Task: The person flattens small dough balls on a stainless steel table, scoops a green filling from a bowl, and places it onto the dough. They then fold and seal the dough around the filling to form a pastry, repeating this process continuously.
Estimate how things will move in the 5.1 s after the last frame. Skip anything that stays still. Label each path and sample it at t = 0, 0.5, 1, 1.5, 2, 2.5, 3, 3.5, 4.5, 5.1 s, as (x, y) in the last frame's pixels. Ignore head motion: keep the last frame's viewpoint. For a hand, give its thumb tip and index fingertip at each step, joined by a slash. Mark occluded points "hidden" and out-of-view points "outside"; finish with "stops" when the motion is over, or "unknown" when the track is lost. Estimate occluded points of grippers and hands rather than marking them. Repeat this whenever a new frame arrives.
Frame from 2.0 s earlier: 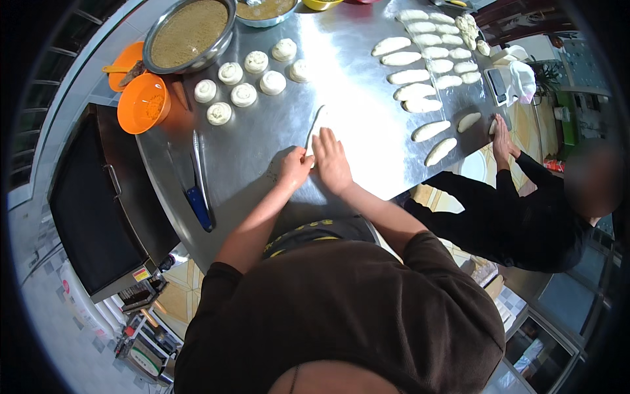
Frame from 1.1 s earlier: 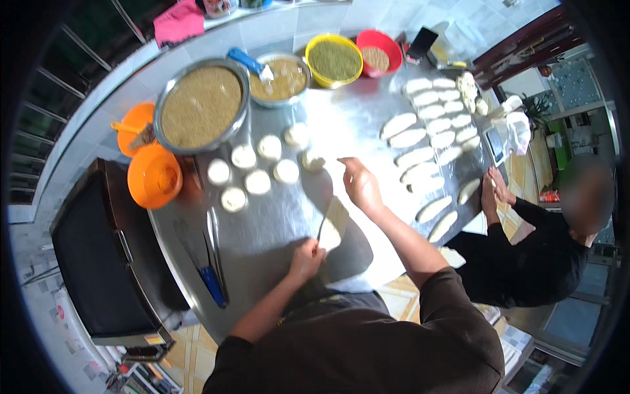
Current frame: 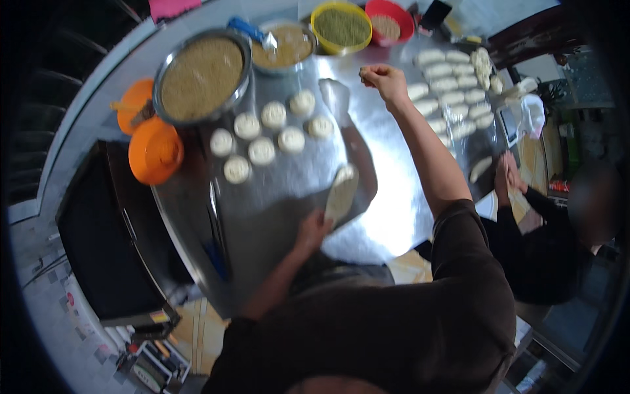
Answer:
right hand: (361, 71)/(360, 73) (348, 186)/(344, 171) (347, 199)/(348, 177) (357, 173)/(354, 167) (332, 238)/(332, 218) (343, 119)/(341, 112) (353, 27)/(353, 27) (357, 169)/(353, 165) (341, 186)/(345, 185) (341, 173)/(339, 169)

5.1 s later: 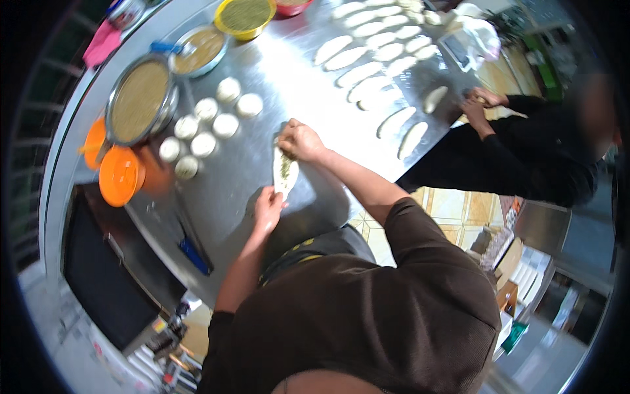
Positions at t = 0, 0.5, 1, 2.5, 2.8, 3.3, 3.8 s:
white dough piece: (285, 166) (283, 173) (281, 178) (268, 190) (273, 167) (272, 186) (272, 181)
left hand: (280, 192)/(279, 190) (281, 194)/(277, 194) (274, 202)/(272, 201) (263, 194)/(264, 191) (267, 189)/(268, 187) (269, 179)/(269, 180) (272, 178)/(270, 180)
right hand: (283, 142)/(281, 140) (284, 162)/(271, 152) (284, 164)/(271, 155) (272, 190)/(267, 167) (279, 175)/(277, 148) (280, 196)/(255, 169) (278, 182)/(261, 163)

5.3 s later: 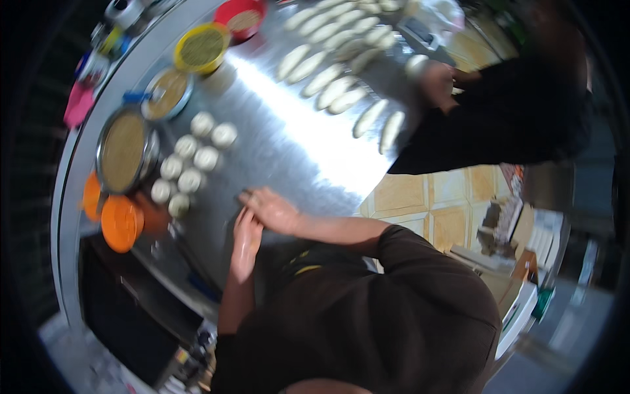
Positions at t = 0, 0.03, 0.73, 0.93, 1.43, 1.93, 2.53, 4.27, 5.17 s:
white dough piece: hidden hidden (219, 190) (211, 188) (192, 225) (199, 222) (194, 217) (197, 224) (197, 224)
white dough piece: (292, 61) (292, 61) (292, 61) (292, 61) (292, 61) (292, 61) (287, 70) (275, 177) (274, 176)
left hand: (250, 204)/(256, 196) (251, 204)/(256, 196) (218, 215)/(216, 211) (213, 234)/(195, 230) (266, 248)/(248, 229) (209, 217)/(198, 207) (208, 214)/(202, 209) (281, 181)/(280, 180) (254, 189)/(277, 195)
right hand: (258, 215)/(244, 195) (259, 214)/(245, 194) (227, 192)/(216, 180) (220, 190)/(210, 177) (203, 233)/(188, 227) (313, 101)/(308, 90) (299, 60)/(293, 55) (250, 161)/(248, 134) (286, 206)/(279, 186)

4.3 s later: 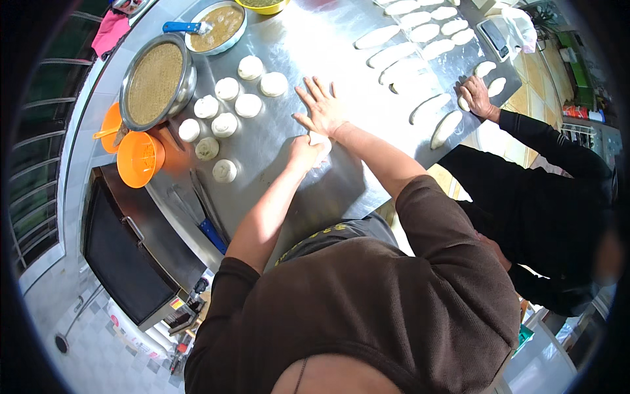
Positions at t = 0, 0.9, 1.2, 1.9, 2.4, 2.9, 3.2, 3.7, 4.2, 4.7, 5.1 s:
white dough piece: (320, 138) (321, 138) (322, 135) (318, 154) (323, 131) (324, 132) (325, 134) (319, 128) (320, 132) (325, 133) (324, 137)
left hand: (324, 143)/(323, 142) (294, 145)/(316, 156) (306, 146)/(317, 154) (326, 160)/(326, 162) (326, 162)/(326, 165) (327, 162)/(328, 165) (326, 159)/(327, 161) (318, 160)/(319, 161) (320, 164)/(323, 163) (324, 166)/(325, 170) (326, 169)/(327, 172)
right hand: (297, 115)/(300, 86) (326, 172)/(324, 150) (330, 152)/(332, 129) (296, 139)/(295, 108) (250, 41)/(231, 15) (239, 29)/(231, 11) (325, 91)/(315, 78) (328, 160)/(322, 138) (327, 147)/(324, 128) (292, 5)/(289, 3) outside

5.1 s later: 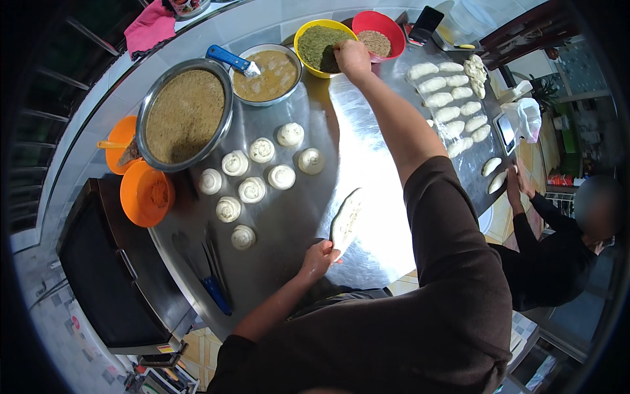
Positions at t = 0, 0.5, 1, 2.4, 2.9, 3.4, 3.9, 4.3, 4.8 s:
white dough piece: (345, 221) (342, 220) (348, 217) (340, 222) (344, 216) (337, 222) (337, 222) (332, 231) (332, 234)
left hand: (339, 249)/(338, 251) (337, 249)/(334, 252) (337, 245)/(337, 244) (329, 248)/(331, 246) (329, 248)/(329, 246) (326, 249)/(328, 246) (324, 249)/(325, 247) (324, 249)/(325, 246) (325, 254)/(324, 248)
right hand: (336, 48)/(335, 46) (332, 47)/(331, 44) (356, 173)/(353, 173) (357, 199)/(355, 192) (339, 263)/(338, 245) (348, 191)/(349, 190) (347, 200)/(346, 197) (338, 217)/(331, 204) (334, 219)/(328, 207)

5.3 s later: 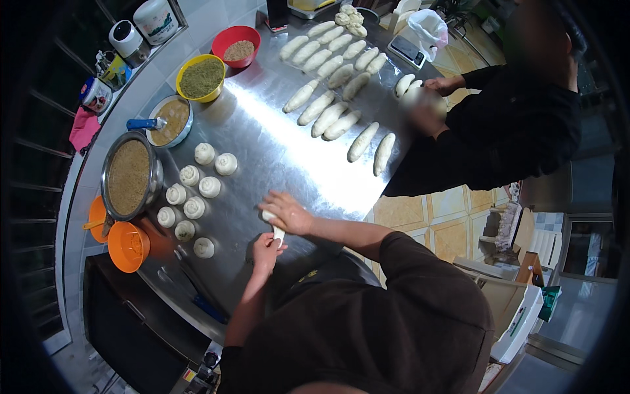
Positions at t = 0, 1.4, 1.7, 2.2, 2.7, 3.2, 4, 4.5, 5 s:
white dough piece: (274, 221) (259, 215) (265, 218) (267, 218) (266, 211) (262, 230) (218, 228) stops
white dough piece: (300, 96) (300, 96) (300, 96) (300, 96) (300, 96) (300, 96) (300, 96) (297, 104) (259, 233)
left hand: (278, 239)/(277, 236) (266, 218)/(265, 216) (268, 214)/(266, 214) (266, 214)/(265, 215) (260, 222)/(264, 220) (255, 230)/(259, 224) (216, 256)/(192, 247) (235, 235)/(216, 216) (268, 239)/(266, 234)
right hand: (271, 218)/(261, 204) (269, 230)/(255, 202) (275, 227)/(251, 203) (270, 222)/(254, 202) (268, 221)/(266, 198) (260, 234)/(248, 217) (261, 154)/(250, 136) (306, 97)/(300, 91) (267, 203)/(251, 188)

